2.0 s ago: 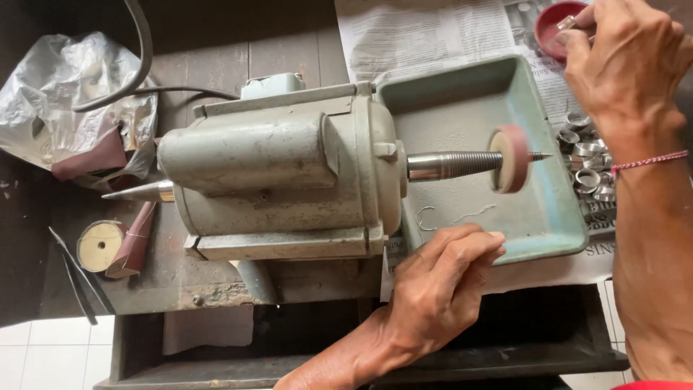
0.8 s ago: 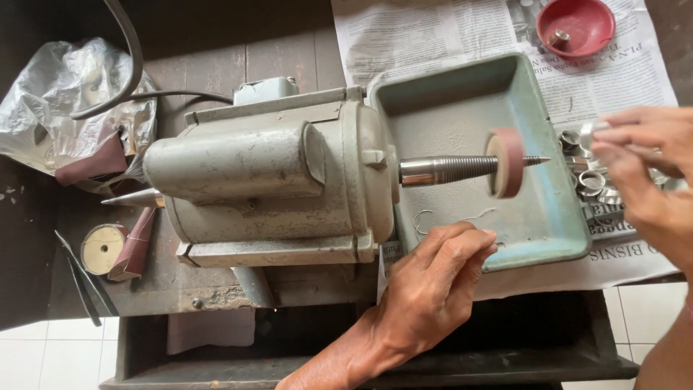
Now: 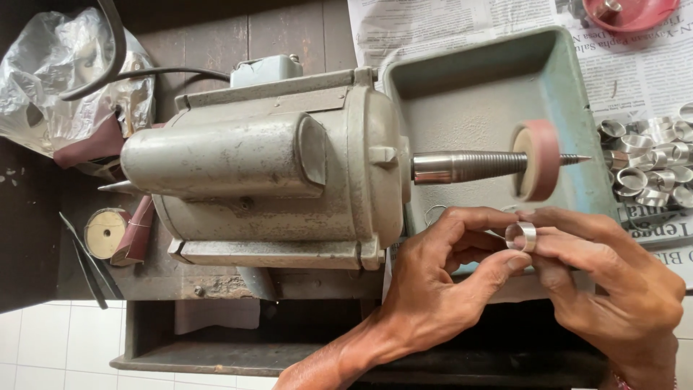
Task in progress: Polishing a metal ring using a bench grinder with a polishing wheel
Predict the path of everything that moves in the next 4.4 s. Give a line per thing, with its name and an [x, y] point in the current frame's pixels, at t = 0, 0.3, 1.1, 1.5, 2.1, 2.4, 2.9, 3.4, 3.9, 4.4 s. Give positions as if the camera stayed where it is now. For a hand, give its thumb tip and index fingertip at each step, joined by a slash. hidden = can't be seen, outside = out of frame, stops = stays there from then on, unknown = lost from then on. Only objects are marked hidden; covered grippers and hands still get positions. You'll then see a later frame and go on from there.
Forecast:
wide silver band ring: [521, 236] [520, 235] [518, 220] [521, 206] [515, 200] stops
left hand: [521, 256]/[514, 221] [521, 255]/[515, 219] [525, 243]/[516, 208] [529, 218]/[520, 195] [523, 214]/[517, 191] [526, 211]/[515, 195] [524, 207]/[515, 202] [521, 221]/[512, 197] [522, 220]/[513, 200] [522, 216]/[511, 204]
right hand: [544, 252]/[531, 239] [535, 246]/[529, 238] [535, 228]/[525, 226] [537, 214]/[530, 212] [531, 207]/[526, 209] stops

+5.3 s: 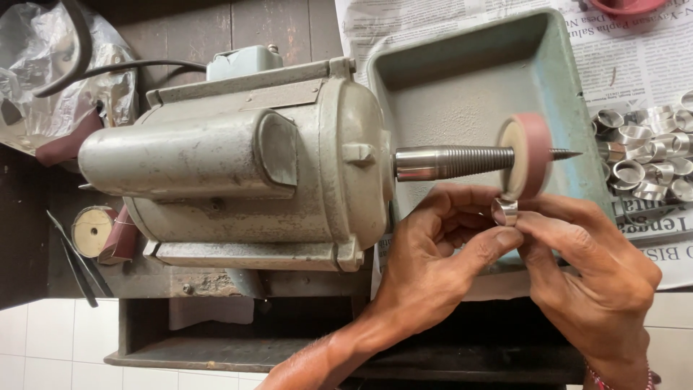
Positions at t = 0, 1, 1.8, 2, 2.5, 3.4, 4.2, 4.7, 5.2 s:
wide silver band ring: [505, 211] [501, 202] [507, 206] [504, 203] [498, 195] [504, 202] [513, 211] [505, 202] [504, 200]
left hand: [513, 235]/[499, 201] [511, 218]/[502, 198] [506, 219]/[505, 198] [504, 217]/[504, 196] [505, 209]/[501, 198] [505, 215]/[501, 197] [509, 227]/[503, 201] [503, 215]/[498, 196] [502, 217]/[495, 192]
right hand: [528, 220]/[513, 216] [522, 209]/[512, 206] [527, 211]/[514, 212] [524, 207]/[516, 212] [519, 204]/[515, 207] [529, 205]/[515, 205] [529, 216]/[521, 216] [525, 208]/[515, 207] [521, 212]/[514, 207]

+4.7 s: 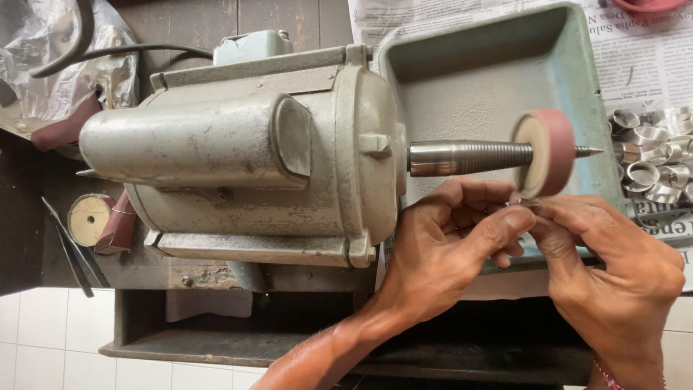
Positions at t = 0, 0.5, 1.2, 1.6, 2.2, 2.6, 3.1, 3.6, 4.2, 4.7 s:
wide silver band ring: [522, 202] [522, 199] [521, 202] [518, 196] [534, 209] [518, 203] [517, 200] [528, 222] [531, 240] [528, 232]
left hand: [522, 214]/[516, 195] [521, 216]/[512, 191] [521, 216]/[516, 196] [520, 208]/[513, 191] [535, 223]/[521, 197] [533, 219]/[518, 199] [531, 215]/[515, 197] [541, 250]/[535, 207] [541, 260]/[534, 222] [538, 255]/[523, 220]
right hand: [542, 208]/[531, 207] [538, 212]/[531, 207] [540, 211]/[533, 216] [537, 207]/[527, 209] [549, 212]/[535, 210] [545, 213]/[538, 205] [543, 211]/[538, 205] [540, 241]/[533, 232] [539, 255]/[540, 244] [544, 234]/[551, 235]

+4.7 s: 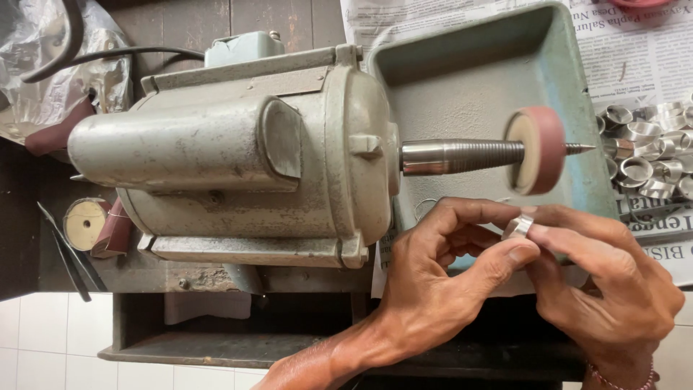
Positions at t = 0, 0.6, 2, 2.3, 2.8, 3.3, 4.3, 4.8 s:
wide silver band ring: [518, 229] [524, 237] [515, 200] [511, 195] [509, 191] [501, 194] [508, 200] [507, 194]
left hand: [527, 251]/[513, 217] [529, 258]/[513, 226] [506, 207]/[517, 190] [506, 203]/[517, 184] [508, 200]/[522, 185] [498, 205]/[506, 187] [508, 212]/[513, 196] [508, 207]/[515, 200]
right hand: [534, 230]/[541, 231] [550, 231]/[548, 217] [530, 205]/[532, 205] [530, 199]/[531, 203] [531, 197]/[530, 196] [524, 204]/[519, 200] [537, 203]/[521, 203] [530, 198]/[523, 200]

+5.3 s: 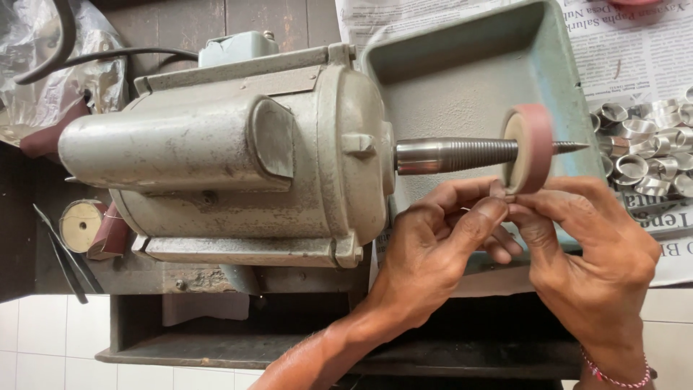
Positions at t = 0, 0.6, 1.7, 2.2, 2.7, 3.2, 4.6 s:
wide silver band ring: [501, 192] [504, 193] [524, 231] [516, 234] [515, 236] [519, 226] [498, 186]
left hand: [498, 202]/[510, 187] [500, 205]/[510, 195] [529, 260]/[528, 210] [527, 254]/[526, 214] [523, 256]/[522, 213] [503, 230]/[512, 208] [495, 198]/[488, 180]
right hand: [517, 199]/[519, 200] [527, 199]/[522, 196] [541, 235]/[533, 234] [531, 244]/[524, 244] [540, 242]/[530, 244] [532, 235]/[537, 226] [519, 204]/[510, 198]

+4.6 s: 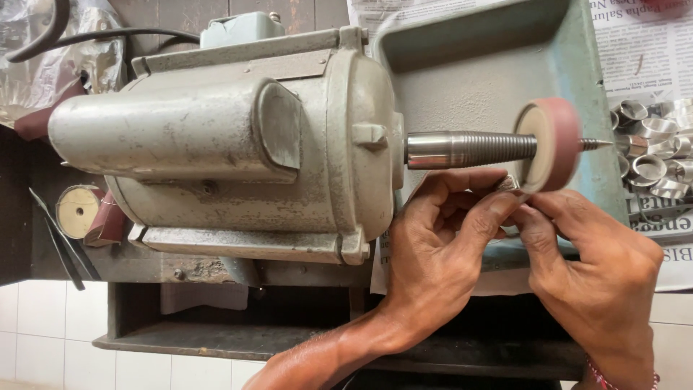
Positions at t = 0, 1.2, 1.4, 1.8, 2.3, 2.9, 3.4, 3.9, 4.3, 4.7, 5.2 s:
wide silver band ring: [510, 186] [509, 187] [510, 189] [511, 190] [510, 186] [524, 209] [520, 225] [516, 198] [518, 196] [516, 193] [510, 180]
left hand: [507, 199]/[500, 180] [504, 200]/[498, 179] [504, 203]/[498, 181] [505, 200]/[499, 180] [507, 197]/[499, 176] [511, 221]/[511, 199] [510, 239]/[507, 210] [504, 208]/[501, 188] [504, 202]/[500, 183] [505, 200]/[502, 182] [505, 189]/[501, 173]
right hand: [530, 205]/[520, 198] [522, 206]/[520, 196] [522, 205]/[518, 195] [521, 205]/[518, 195] [523, 201]/[520, 191] [534, 213]/[531, 203] [529, 228]/[523, 214] [529, 210]/[527, 203] [530, 205]/[526, 200] [531, 207]/[528, 199] [529, 199]/[522, 185]

